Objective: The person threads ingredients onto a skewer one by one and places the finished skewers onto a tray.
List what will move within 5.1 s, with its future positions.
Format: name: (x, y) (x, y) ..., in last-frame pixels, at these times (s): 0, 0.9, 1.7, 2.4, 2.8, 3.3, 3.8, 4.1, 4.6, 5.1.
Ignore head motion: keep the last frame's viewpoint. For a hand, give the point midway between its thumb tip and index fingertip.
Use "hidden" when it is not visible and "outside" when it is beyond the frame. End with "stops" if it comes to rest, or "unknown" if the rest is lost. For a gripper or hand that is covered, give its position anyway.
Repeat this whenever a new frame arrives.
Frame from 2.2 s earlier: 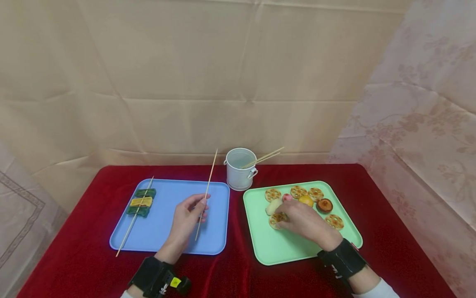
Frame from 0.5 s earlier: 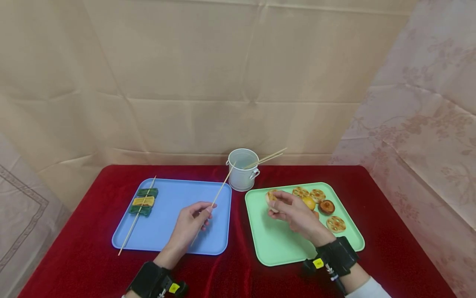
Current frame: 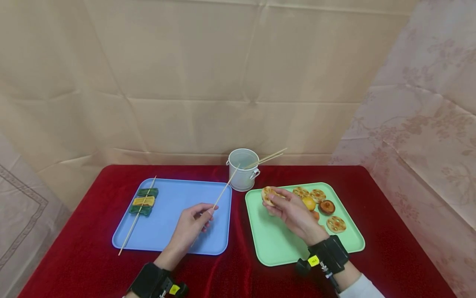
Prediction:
bamboo skewer: (214, 206) (226, 216) (228, 217) (233, 215) (235, 213) (236, 211) (238, 210) (240, 209) (241, 204) (240, 205)
lotus root slice: (269, 196) (268, 185) (265, 186) (257, 189) (255, 191) (252, 193) (253, 192) (251, 194) (243, 200) (243, 200)
left hand: (216, 210) (224, 220) (227, 222) (230, 221) (233, 219) (234, 217) (237, 216) (239, 215) (239, 210) (236, 216)
right hand: (270, 192) (273, 182) (270, 183) (260, 187) (257, 189) (254, 190) (253, 186) (249, 190) (242, 194) (243, 194)

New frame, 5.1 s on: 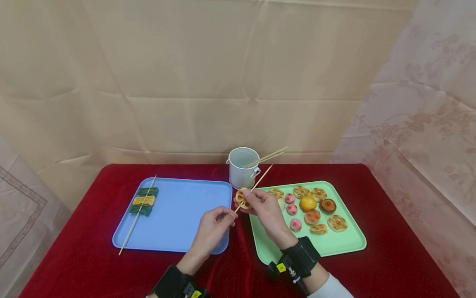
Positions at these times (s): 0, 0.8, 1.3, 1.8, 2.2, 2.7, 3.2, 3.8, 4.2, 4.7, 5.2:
bamboo skewer: (241, 204) (242, 202) (243, 200) (227, 199) (226, 200) (226, 202) (227, 202) (228, 203) (228, 206) (230, 212) (232, 216)
lotus root slice: (244, 199) (241, 202) (239, 202) (225, 201) (224, 202) (224, 203) (226, 204) (227, 206) (227, 207) (229, 212) (230, 217)
pale vegetable wedge: (281, 204) (281, 204) (281, 204) (281, 204) (281, 204) (272, 207) (274, 206) (274, 194) (269, 191) (268, 185) (271, 181)
left hand: (237, 216) (238, 213) (236, 213) (220, 212) (220, 213) (220, 214) (221, 215) (223, 217) (222, 219) (223, 223) (225, 226)
right hand: (243, 193) (240, 197) (241, 197) (274, 194) (277, 200) (275, 204) (276, 206) (273, 193) (269, 189) (270, 181) (274, 177)

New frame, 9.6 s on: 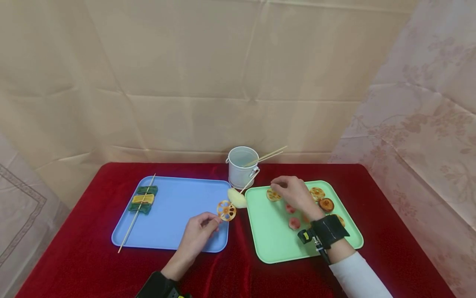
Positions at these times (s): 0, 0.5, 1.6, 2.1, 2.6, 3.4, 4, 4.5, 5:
pale vegetable wedge: (237, 198) (236, 198) (236, 198) (237, 198) (237, 199) (239, 204) stops
lotus root slice: (274, 195) (274, 194) (274, 196) (272, 196) (267, 192) (270, 185) (272, 181) (269, 183) (261, 189)
right hand: (271, 185) (275, 190) (274, 194) (273, 196) (269, 190) (274, 181) (276, 179) (274, 179) (265, 185)

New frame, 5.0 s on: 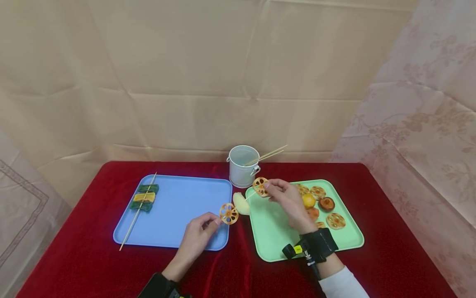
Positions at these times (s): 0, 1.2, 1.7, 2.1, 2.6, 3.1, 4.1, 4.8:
bamboo skewer: (230, 213) (231, 214) (229, 210) (218, 205) (218, 206) (201, 204) (160, 208) (161, 210)
lotus root slice: (228, 214) (229, 215) (227, 211) (216, 207) (217, 208) (199, 206) (161, 207) (161, 210)
pale vegetable wedge: (241, 204) (241, 204) (239, 199) (227, 194) (226, 194) (208, 192) (168, 195) (167, 197)
lotus root slice: (262, 187) (251, 194) (249, 188) (236, 183) (235, 183) (217, 180) (173, 184) (171, 186)
left hand: (222, 222) (223, 224) (221, 221) (210, 217) (211, 219) (195, 218) (156, 220) (158, 223)
right hand: (266, 184) (256, 193) (258, 188) (264, 184) (267, 182) (271, 181) (268, 182) (266, 183)

